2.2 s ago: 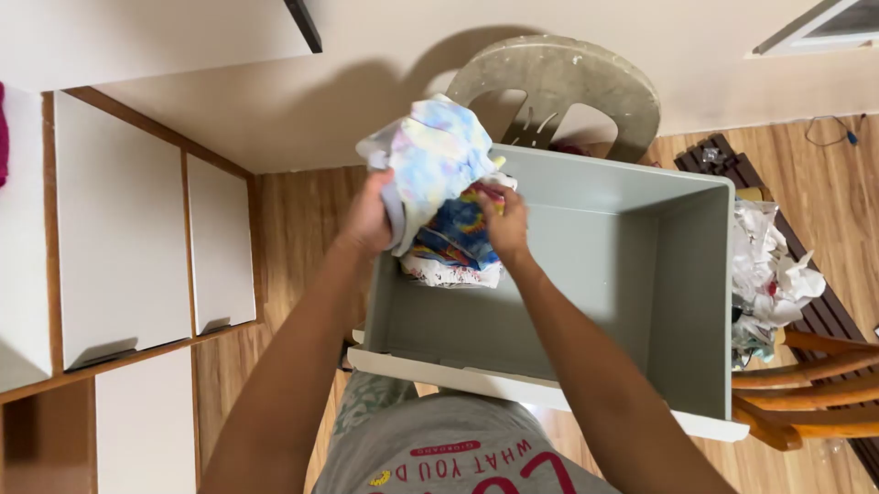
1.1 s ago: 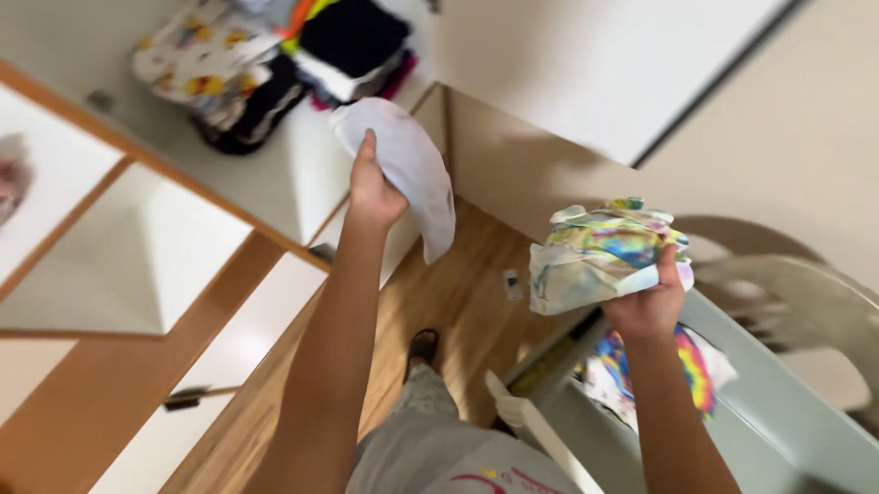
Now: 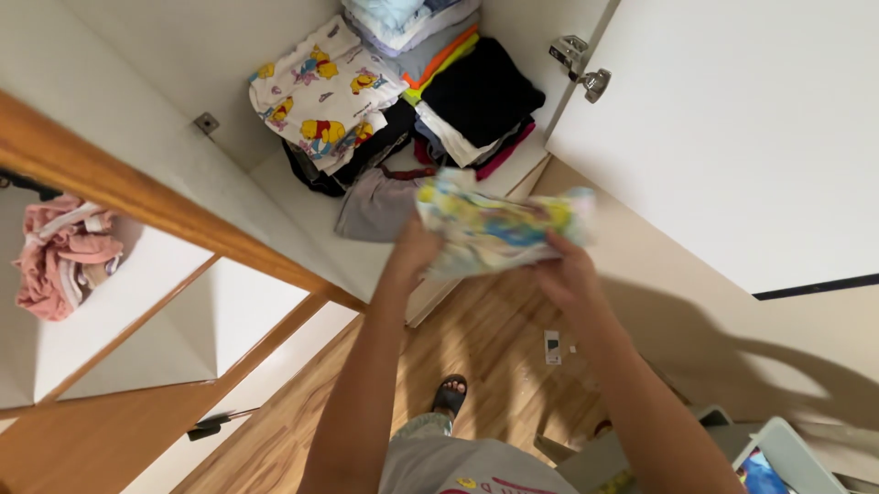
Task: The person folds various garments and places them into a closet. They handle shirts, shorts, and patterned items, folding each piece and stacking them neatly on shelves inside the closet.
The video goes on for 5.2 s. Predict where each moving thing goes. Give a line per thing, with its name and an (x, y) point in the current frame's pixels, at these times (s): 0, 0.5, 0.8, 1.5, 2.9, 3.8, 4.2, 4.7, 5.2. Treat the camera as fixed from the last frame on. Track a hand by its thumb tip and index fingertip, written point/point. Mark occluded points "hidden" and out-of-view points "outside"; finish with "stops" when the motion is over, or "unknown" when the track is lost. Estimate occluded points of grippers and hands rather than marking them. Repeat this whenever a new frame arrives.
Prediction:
pale green pastel tie-dye garment: (500, 226) (412, 197) (343, 221) stops
blue rainbow spiral tie-dye garment: (762, 475) (762, 475) (762, 475) (705, 482) (665, 367) (411, 201) (381, 181) stops
left hand: (467, 245)/(439, 208) (409, 216)/(372, 182) (535, 250)/(523, 211) (728, 455)/(736, 426) (737, 411)/(714, 390) (383, 182)/(337, 165) (524, 224)/(518, 219) (738, 457)/(740, 459) outside
right hand: (550, 228)/(539, 218) (527, 269)/(532, 258) (719, 377)/(725, 366) outside outside (487, 217)/(510, 195) (610, 253)/(610, 240) outside outside

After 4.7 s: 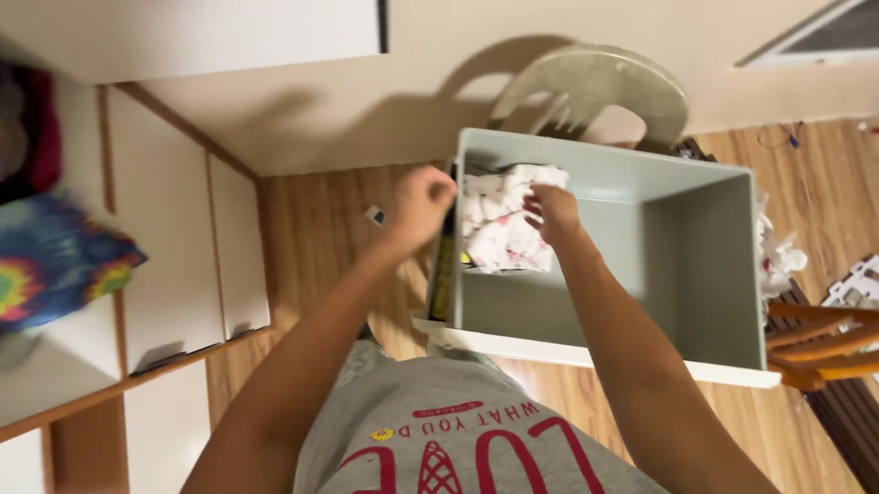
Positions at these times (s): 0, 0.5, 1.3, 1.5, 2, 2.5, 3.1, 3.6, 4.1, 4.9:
white floral garment: (508, 220) (522, 218) (549, 207) (561, 196) (506, 163) (326, 157) (166, 225) (36, 246) outside outside
light blue and yellow tie-dye garment: hidden hidden hidden hidden (499, 214) (499, 214) (499, 214) (499, 214) (499, 214) (484, 226)
left hand: (453, 186)/(453, 186) (507, 216)/(504, 211) (523, 188)/(534, 195) (548, 173)/(533, 173) (478, 173)/(458, 108) (227, 159)/(220, 178) (19, 277)/outside outside (214, 168)/(170, 140) (454, 202)/(442, 182)
right hand: (531, 186)/(532, 186) (548, 208)/(560, 201) (614, 189)/(581, 167) (640, 157)/(612, 154) (588, 182)/(616, 84) (399, 108)/(408, 98) (133, 208)/(127, 156) (15, 180)/(16, 156) (334, 110)/(332, 101) (505, 231)/(515, 222)

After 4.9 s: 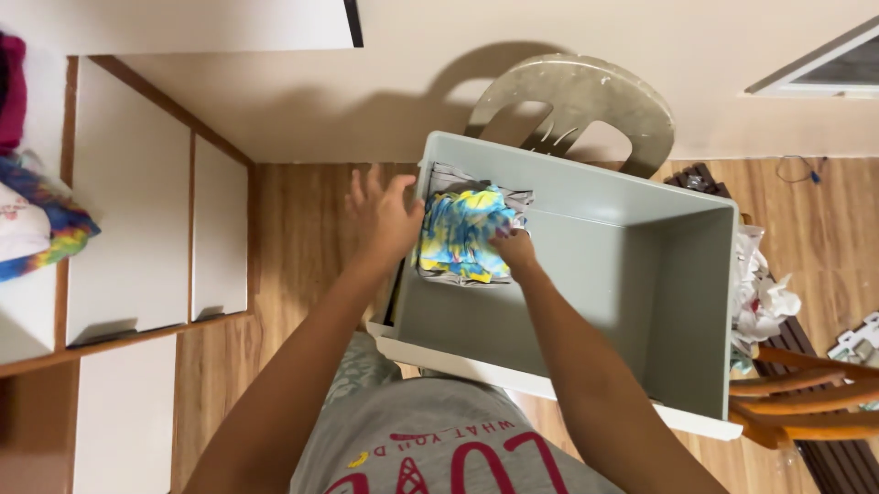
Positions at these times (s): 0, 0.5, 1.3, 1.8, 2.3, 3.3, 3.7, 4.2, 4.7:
light blue and yellow tie-dye garment: (464, 233) (488, 210) (464, 198) (335, 184) (122, 219) outside outside outside outside
yellow tie-dye shorts: hidden (486, 254) (471, 267) stops
left hand: (420, 206)/(411, 184) (466, 264)/(456, 212) (418, 195)/(417, 169) (212, 127)/(228, 127) outside outside outside outside outside
right hand: (486, 241)/(499, 232) (503, 209)/(488, 201) (510, 212)/(525, 197) (420, 154)/(424, 137) (245, 138)/(230, 113) outside outside outside outside

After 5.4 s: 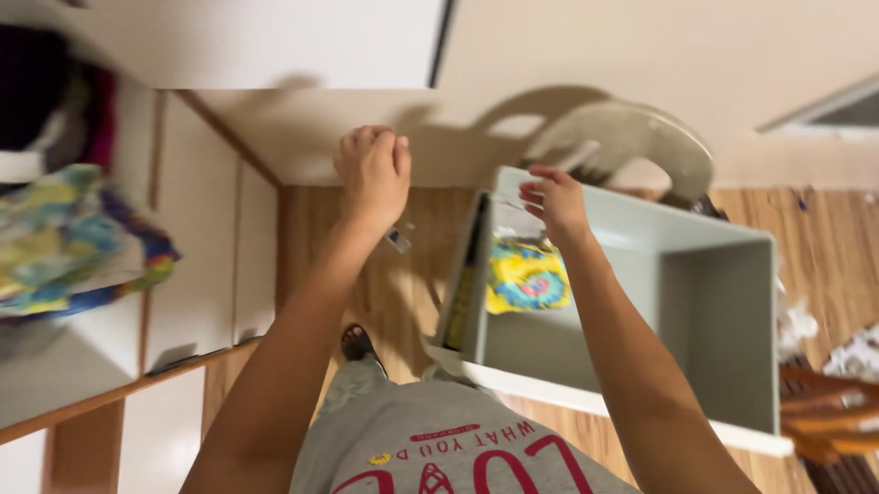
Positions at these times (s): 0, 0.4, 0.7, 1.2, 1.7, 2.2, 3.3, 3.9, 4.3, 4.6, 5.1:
yellow tie-dye shorts: (527, 277) (518, 273) (518, 274) (557, 265) (617, 227) (553, 214) (151, 230) (77, 250) (93, 260) (59, 253) (59, 253)
left hand: (402, 142)/(395, 155) (520, 209)/(515, 206) (524, 236)/(518, 232) (571, 278)/(568, 236) (630, 235)/(621, 187) (561, 218)/(545, 193) outside (50, 239)/outside (76, 232)/(37, 232) (159, 188)/(111, 172) (476, 209)/(472, 180)
right hand: (536, 184)/(532, 169) (551, 263)/(554, 251) (531, 277)/(544, 255) (598, 257)/(585, 236) (702, 216)/(685, 202) (620, 233)/(619, 196) (161, 177)/(157, 136) (81, 209)/(72, 196) (178, 207)/(164, 200) (283, 172)/(277, 165) (549, 220)/(542, 216)

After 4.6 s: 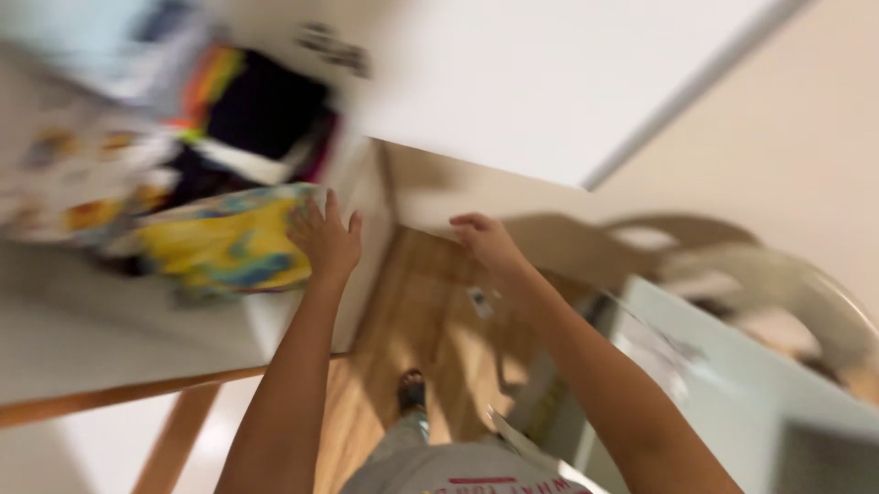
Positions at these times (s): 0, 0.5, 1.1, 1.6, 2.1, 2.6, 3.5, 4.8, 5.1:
grey shorts: (652, 354) (652, 354) (631, 368) (605, 343) (630, 369) (636, 356) (401, 244) (227, 206) (227, 206)
blue rainbow tie-dye shorts: hidden hidden (778, 427) (778, 427) (682, 399) (672, 395) (650, 386) stops
left hand: (358, 215)/(329, 193) (619, 315)/(623, 287) (629, 358)/(629, 345) (605, 370)/(586, 354) (683, 385)/(658, 373) (755, 422)/(725, 378) (388, 218)/(357, 184) (535, 227)/(532, 243) (641, 300)/(637, 267)
right hand: (456, 230)/(451, 223) (677, 345)/(670, 338) (630, 386)/(633, 391) (624, 404)/(623, 387) (651, 384)/(650, 381) (657, 334)/(637, 330) (524, 241)/(479, 254) (655, 282)/(612, 277) (709, 363)/(678, 358)

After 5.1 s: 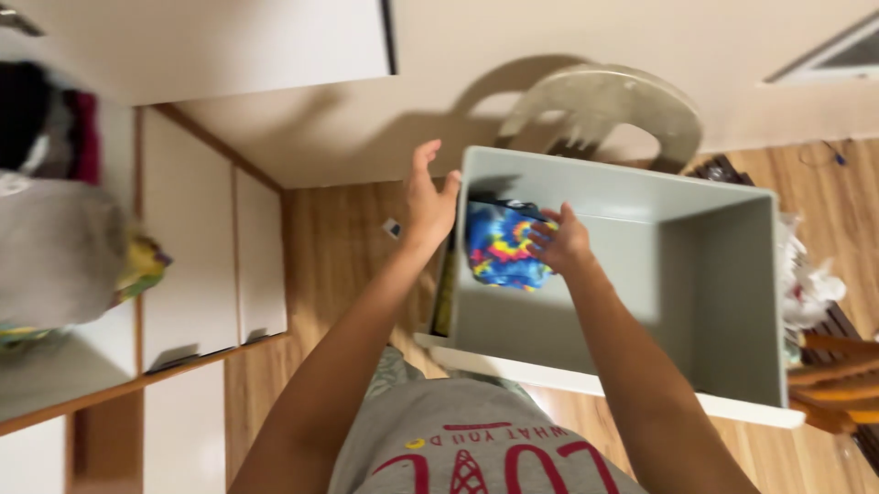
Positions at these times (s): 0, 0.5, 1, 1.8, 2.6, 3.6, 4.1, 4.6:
blue rainbow tie-dye shorts: (508, 247) (520, 241) (524, 234) (486, 228) (197, 283) outside outside outside
left hand: (455, 172)/(436, 140) (464, 208)/(456, 190) (485, 227)/(481, 218) (475, 218)/(466, 175) (108, 184)/(75, 183) outside (19, 211)/outside (338, 172)/(354, 184)
right hand: (569, 205)/(544, 212) (543, 245)/(547, 255) (526, 232)/(528, 231) (485, 207)/(481, 180) (349, 182)/(325, 196) (92, 167)/(74, 207) (192, 147)/(158, 172) (501, 164)/(472, 169)

